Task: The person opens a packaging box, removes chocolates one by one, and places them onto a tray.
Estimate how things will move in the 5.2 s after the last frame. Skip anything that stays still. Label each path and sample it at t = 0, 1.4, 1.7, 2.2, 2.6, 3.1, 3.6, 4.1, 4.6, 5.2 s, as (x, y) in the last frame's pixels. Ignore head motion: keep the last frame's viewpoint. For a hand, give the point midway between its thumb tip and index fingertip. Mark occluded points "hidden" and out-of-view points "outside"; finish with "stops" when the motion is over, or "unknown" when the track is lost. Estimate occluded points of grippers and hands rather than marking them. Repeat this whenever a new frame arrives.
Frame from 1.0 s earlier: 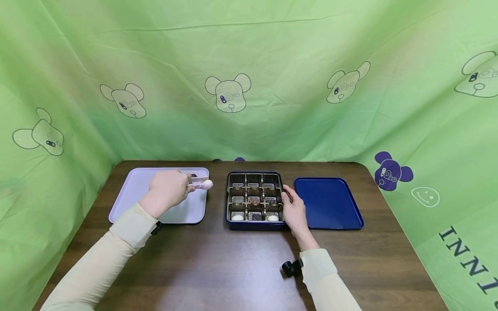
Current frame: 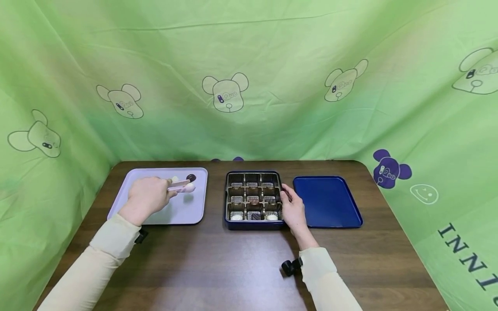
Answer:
pink tongs: (179, 187) (161, 194) (159, 195) (158, 197) (159, 200) (159, 200) (162, 189) (198, 181) (228, 187) (241, 194)
white oval chocolate: (190, 186) (172, 193) (171, 194) stops
left hand: (187, 190) (168, 200) (167, 201) (165, 204) (166, 205) (167, 203) (171, 192) (205, 186) (233, 191) (245, 196)

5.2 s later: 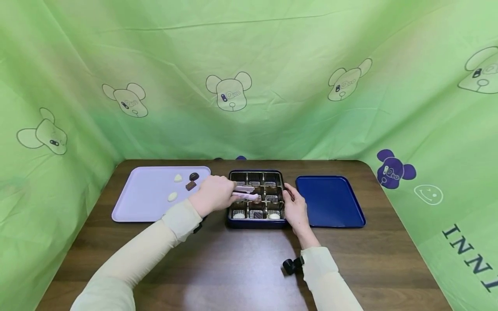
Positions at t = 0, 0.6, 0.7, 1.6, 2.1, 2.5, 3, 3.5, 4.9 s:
pink tongs: (244, 193) (251, 195) (253, 195) (256, 198) (256, 198) (254, 194) (253, 190) (247, 186) (215, 181)
brown rectangular chocolate: hidden hidden hidden hidden hidden (258, 197) (259, 194) (254, 187) (222, 185)
left hand: (248, 195) (257, 195) (259, 195) (262, 193) (261, 194) (258, 192) (257, 191) (250, 188) (218, 187)

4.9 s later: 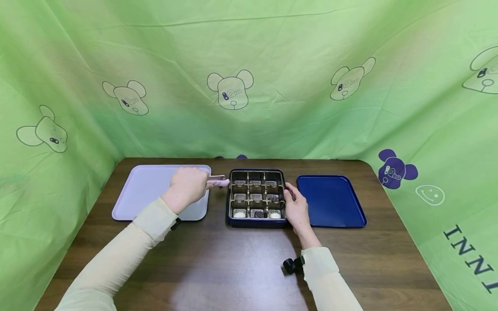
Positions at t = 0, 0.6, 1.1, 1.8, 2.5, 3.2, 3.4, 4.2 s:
pink tongs: (216, 181) (196, 183) (181, 187) (182, 195) (208, 177) (266, 192) (271, 193) (275, 197)
brown rectangular chocolate: (223, 184) (201, 185) (187, 189) (188, 195) stops
left hand: (219, 186) (200, 188) (185, 193) (187, 200) (214, 183) (269, 192) (274, 191) (282, 192)

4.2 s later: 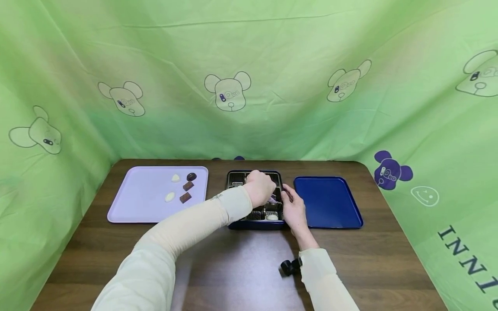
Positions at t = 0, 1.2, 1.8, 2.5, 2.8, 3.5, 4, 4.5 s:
pink tongs: (272, 199) (263, 184) (218, 175) (164, 180) (162, 181) (164, 185) (191, 177) (224, 205)
dark rectangular chocolate: hidden (269, 188) (228, 178) (173, 182) (170, 184) (173, 187) stops
left hand: (279, 193) (265, 186) (224, 179) (170, 187) (168, 189) (172, 187) (196, 185) (227, 207)

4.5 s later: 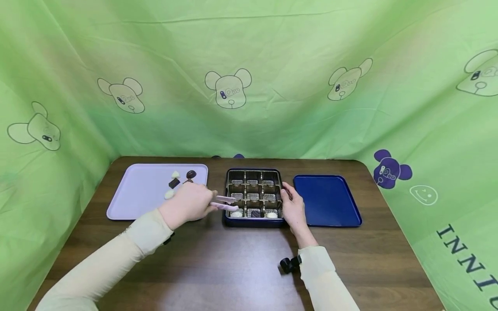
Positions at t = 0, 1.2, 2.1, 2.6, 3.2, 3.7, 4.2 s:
pink tongs: (224, 203) (236, 211) (237, 213) (236, 212) (234, 204) (226, 194) (215, 188)
white oval chocolate: (237, 214) hidden hidden hidden (240, 207) (235, 197) (225, 190)
left hand: (226, 205) (241, 213) (243, 214) (241, 213) (237, 205) (231, 196) (220, 192)

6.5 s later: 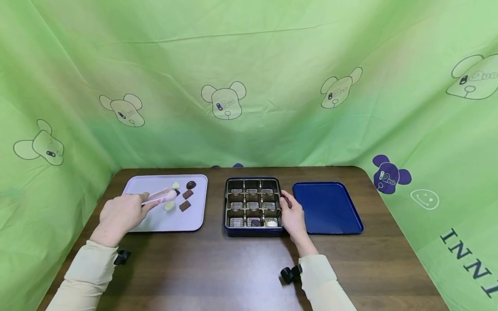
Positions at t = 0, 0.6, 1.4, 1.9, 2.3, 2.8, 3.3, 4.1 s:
pink tongs: (158, 198) (149, 200) (151, 207) (162, 186) (215, 194) (244, 213) (250, 218) (253, 219)
white oval chocolate: (171, 194) (159, 197) (161, 203) stops
left hand: (165, 204) (156, 206) (158, 212) (171, 192) (222, 196) (248, 214) (254, 219) (257, 219)

